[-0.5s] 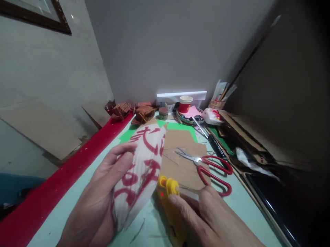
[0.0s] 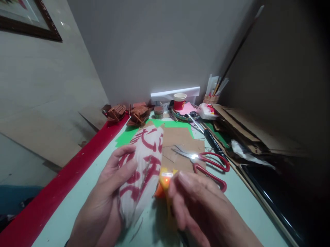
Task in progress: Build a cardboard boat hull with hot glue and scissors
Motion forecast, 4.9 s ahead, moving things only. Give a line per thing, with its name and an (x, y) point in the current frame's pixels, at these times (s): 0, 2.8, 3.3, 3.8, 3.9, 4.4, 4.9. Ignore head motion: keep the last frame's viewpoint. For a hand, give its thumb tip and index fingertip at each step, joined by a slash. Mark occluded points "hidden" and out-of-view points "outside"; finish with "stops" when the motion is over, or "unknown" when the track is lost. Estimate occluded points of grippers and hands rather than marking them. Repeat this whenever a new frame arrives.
cardboard boat hull, white with red characters: (141, 172) (164, 180) stops
right hand: (171, 168)/(166, 198) (169, 189)/(180, 206) (168, 190)/(178, 208) (169, 188)/(180, 207) (170, 187)/(183, 208) (170, 187)/(183, 208) (170, 187)/(181, 206)

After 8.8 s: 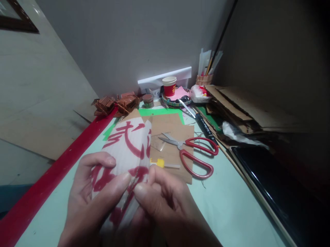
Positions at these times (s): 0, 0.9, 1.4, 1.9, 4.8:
left hand: (134, 168)/(113, 167) (134, 167)/(115, 165) (133, 170)/(115, 166) (139, 181)/(107, 164) unknown

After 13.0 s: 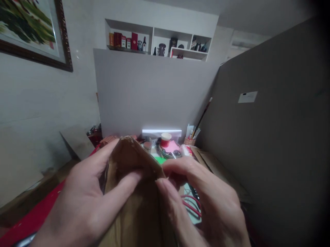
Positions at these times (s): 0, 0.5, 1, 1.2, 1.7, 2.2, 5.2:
cardboard boat hull, white with red characters: (137, 202) (142, 196) (137, 200) (132, 200) (137, 201) (150, 212) (145, 183)
left hand: (143, 164)/(138, 157) (144, 165)/(149, 156) (139, 164)/(144, 165) (140, 165)/(145, 163) (150, 165)/(153, 158) (161, 169)/(162, 169) (127, 194)/(140, 190)
right hand: (164, 179)/(160, 178) (157, 179)/(149, 174) (149, 183)/(152, 186) (145, 190)/(147, 183) (161, 180)/(159, 164) (168, 180)/(169, 177) (169, 188)/(156, 197)

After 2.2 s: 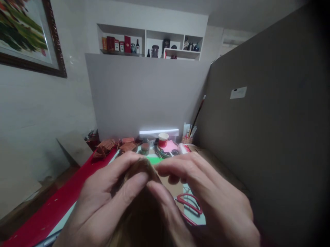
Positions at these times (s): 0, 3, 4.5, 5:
cardboard boat hull, white with red characters: (140, 209) (139, 183) (147, 185) (139, 187)
left hand: (151, 167)/(154, 168) (122, 196)/(134, 191) (146, 185)/(144, 200) unknown
right hand: (158, 177)/(158, 175) (162, 186)/(150, 196) (160, 183)/(139, 157) (142, 227)/(126, 180)

